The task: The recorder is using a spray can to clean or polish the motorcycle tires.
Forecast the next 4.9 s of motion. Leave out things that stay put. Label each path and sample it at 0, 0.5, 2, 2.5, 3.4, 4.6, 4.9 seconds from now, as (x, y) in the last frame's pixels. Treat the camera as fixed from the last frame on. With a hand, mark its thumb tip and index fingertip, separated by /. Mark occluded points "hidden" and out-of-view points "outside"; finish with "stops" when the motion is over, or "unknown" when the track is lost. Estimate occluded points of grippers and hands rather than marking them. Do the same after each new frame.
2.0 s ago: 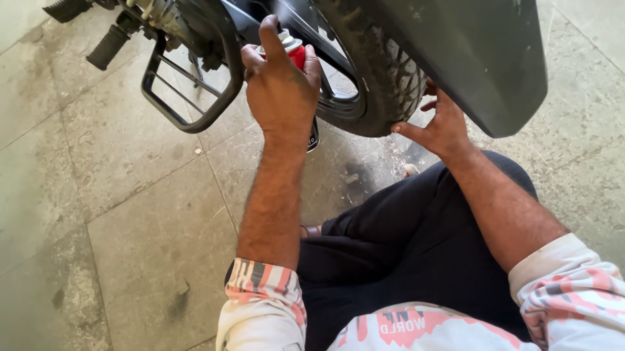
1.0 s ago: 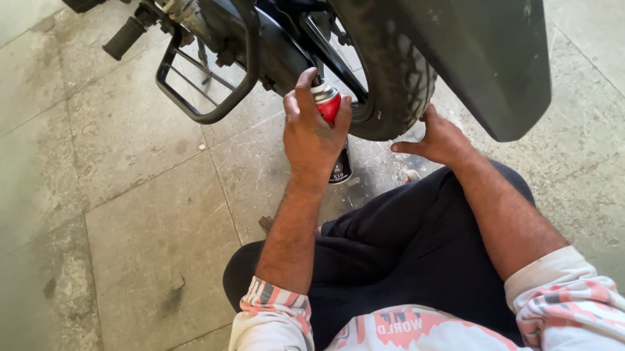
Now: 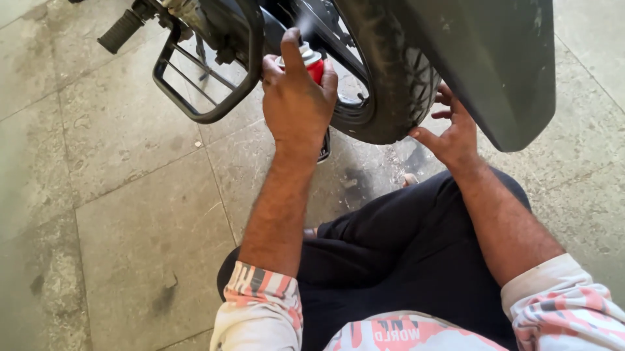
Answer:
red and black spray can: (313, 101) (339, 179) (332, 177) (335, 177) (334, 176) (330, 174) (329, 176)
black motorcycle rear wheel with tire: (368, 59) (365, 57) (393, 64) (367, 78) (388, 72) (366, 81) (389, 69)
left hand: (329, 66)/(290, 28) (359, 154)/(331, 125) (349, 159)/(325, 136) (352, 159)/(327, 135) (350, 158)/(325, 136) stops
right hand: (407, 132)/(439, 80) (409, 138)/(450, 80) (434, 134)/(436, 112) (421, 120)/(441, 76) (436, 109)/(442, 101) (403, 127)/(428, 89) (415, 155)/(427, 132)

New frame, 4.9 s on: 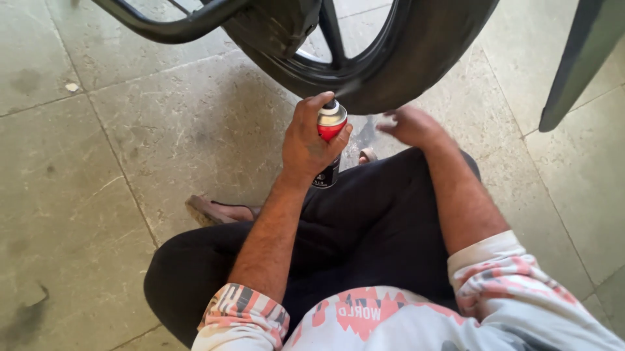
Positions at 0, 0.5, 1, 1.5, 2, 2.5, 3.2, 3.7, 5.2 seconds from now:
black motorcycle rear wheel with tire: (361, 39) (361, 37) (358, 33) (365, 28) outside outside outside (386, 19) (375, 32)
left hand: (349, 127)/(329, 94) (351, 126)/(330, 93) (349, 127)/(329, 93) (350, 129)/(332, 96) (339, 131)/(319, 96) (338, 129)/(318, 92) (339, 123)/(321, 91) (342, 116)/(321, 85) (338, 115)/(317, 87)
right hand: (377, 134)/(384, 113) (380, 123)/(383, 109) (398, 101)/(400, 89) (398, 104)/(401, 93) (381, 113)/(383, 103) (405, 96)/(403, 85) (412, 108)/(425, 82) (402, 108)/(431, 59) (405, 105)/(406, 92)

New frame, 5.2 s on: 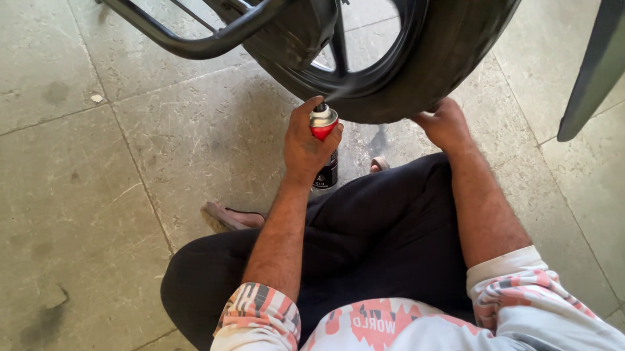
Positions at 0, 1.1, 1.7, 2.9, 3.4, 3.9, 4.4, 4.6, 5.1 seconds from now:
red and black spray can: (324, 146) (326, 146) (325, 145) (296, 129) (323, 143) (325, 144) (322, 145) (318, 147) (352, 162)
black motorcycle rear wheel with tire: (376, 44) (378, 47) (377, 49) (371, 63) (372, 49) (387, 31) (403, 20) outside outside
left hand: (339, 125)/(318, 99) (343, 126)/(322, 100) (342, 127)/(320, 99) (302, 106)/(276, 87) (337, 122)/(316, 96) (341, 123)/(323, 96) (337, 125)/(315, 98) (328, 122)/(299, 98) (346, 136)/(312, 117)
right hand: (407, 115)/(408, 102) (433, 89)/(434, 80) (442, 96)/(443, 80) (462, 97)/(471, 67) (428, 115)/(473, 61) (381, 128)/(397, 99) (388, 132)/(394, 106) (373, 170)/(374, 147) (345, 181)/(350, 120)

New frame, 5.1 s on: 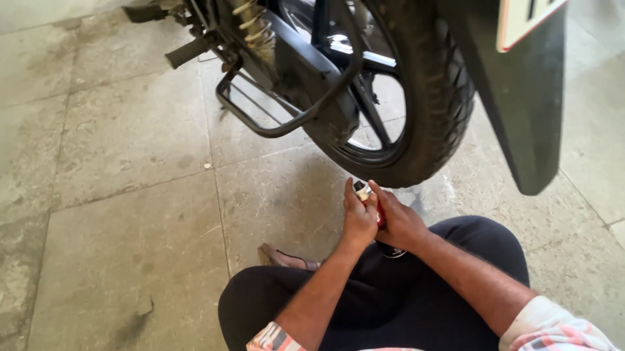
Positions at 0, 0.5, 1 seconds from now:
left hand: (373, 195)/(347, 179) (406, 201)/(376, 161) (394, 244)/(370, 206)
right hand: (372, 233)/(373, 182) (370, 214)/(372, 178) (375, 219)/(377, 175)

